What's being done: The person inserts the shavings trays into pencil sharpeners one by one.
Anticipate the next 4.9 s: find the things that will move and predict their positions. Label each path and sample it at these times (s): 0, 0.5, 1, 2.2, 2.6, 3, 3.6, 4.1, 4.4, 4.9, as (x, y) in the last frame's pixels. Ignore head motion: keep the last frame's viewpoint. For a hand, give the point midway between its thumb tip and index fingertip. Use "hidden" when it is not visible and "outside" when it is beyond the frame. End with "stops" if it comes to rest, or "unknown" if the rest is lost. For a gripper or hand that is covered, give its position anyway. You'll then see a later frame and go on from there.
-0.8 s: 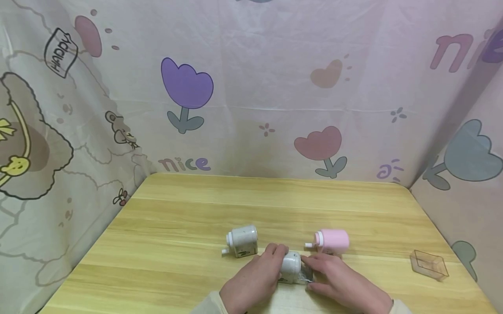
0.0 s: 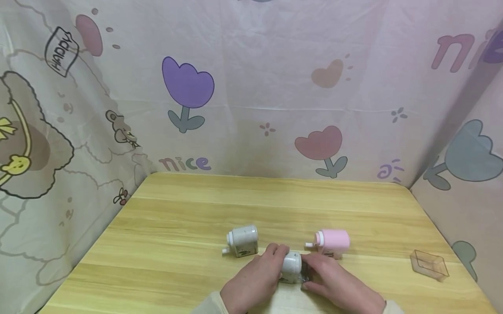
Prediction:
right hand: (293, 280) (292, 281) (292, 280) (292, 274) (292, 273) (291, 272) (288, 269) stops

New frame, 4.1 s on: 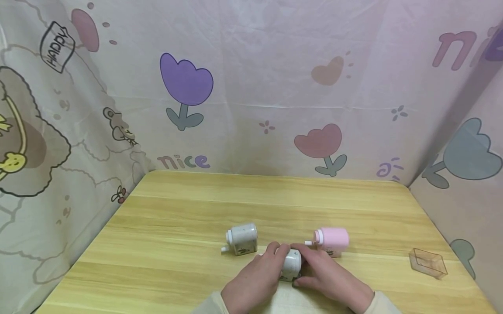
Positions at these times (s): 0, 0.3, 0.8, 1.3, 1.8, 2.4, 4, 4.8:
grey pencil sharpener: (290, 264) (290, 264) (290, 264) (290, 264) (289, 261) (289, 244) (286, 238) (286, 238)
clear pinkish-brown shavings tray: (428, 263) (428, 263) (428, 263) (428, 263) (428, 263) (428, 263) (412, 258) (344, 282)
left hand: (280, 265) (279, 265) (280, 265) (280, 264) (276, 261) (278, 240) (285, 282) (285, 284)
right hand: (286, 268) (286, 268) (285, 268) (284, 269) (288, 266) (320, 272) (415, 259) (348, 285)

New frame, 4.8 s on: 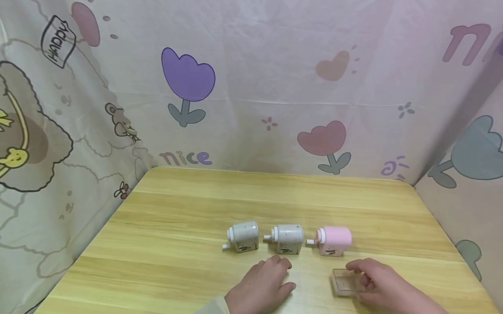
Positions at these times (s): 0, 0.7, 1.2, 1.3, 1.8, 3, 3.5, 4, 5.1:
pink pencil sharpener: (335, 240) (335, 240) (335, 240) (335, 240) (337, 241) (339, 240) (321, 263) (297, 271) (295, 266)
clear pinkish-brown shavings tray: (347, 283) (330, 290) (329, 291) (329, 291) (329, 290) (329, 289) (328, 290) (329, 288) (327, 285)
left hand: (286, 283) (293, 273) (319, 247) (321, 243) (322, 245) (326, 242) (309, 263) (287, 270) (285, 266)
right hand: (350, 285) (331, 296) (331, 295) (331, 295) (331, 295) (332, 294) (330, 296) (330, 295) (329, 292)

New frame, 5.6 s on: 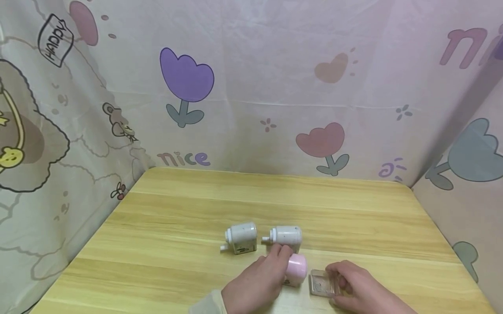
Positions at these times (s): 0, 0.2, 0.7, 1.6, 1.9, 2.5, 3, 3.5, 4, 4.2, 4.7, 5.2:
clear pinkish-brown shavings tray: (323, 283) (321, 281) (316, 278) (312, 278) (311, 278) stops
right hand: (324, 289) (322, 287) (317, 285) (310, 284) (307, 283) (306, 282) (304, 283) (300, 283) stops

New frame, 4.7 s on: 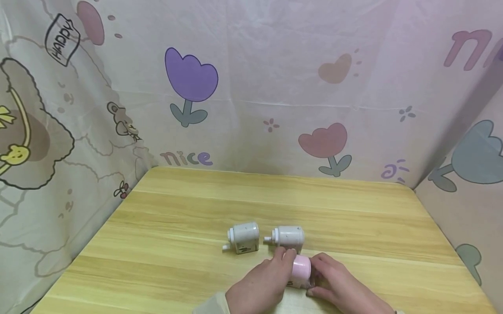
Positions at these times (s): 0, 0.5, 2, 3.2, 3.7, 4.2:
pink pencil sharpener: (299, 270) (299, 271) (300, 270) (299, 269) (321, 270) hidden
left hand: (283, 271) (283, 272) (283, 271) (283, 272) (305, 274) unknown
right hand: (302, 284) (299, 283) (293, 280) (299, 280) (328, 278) unknown

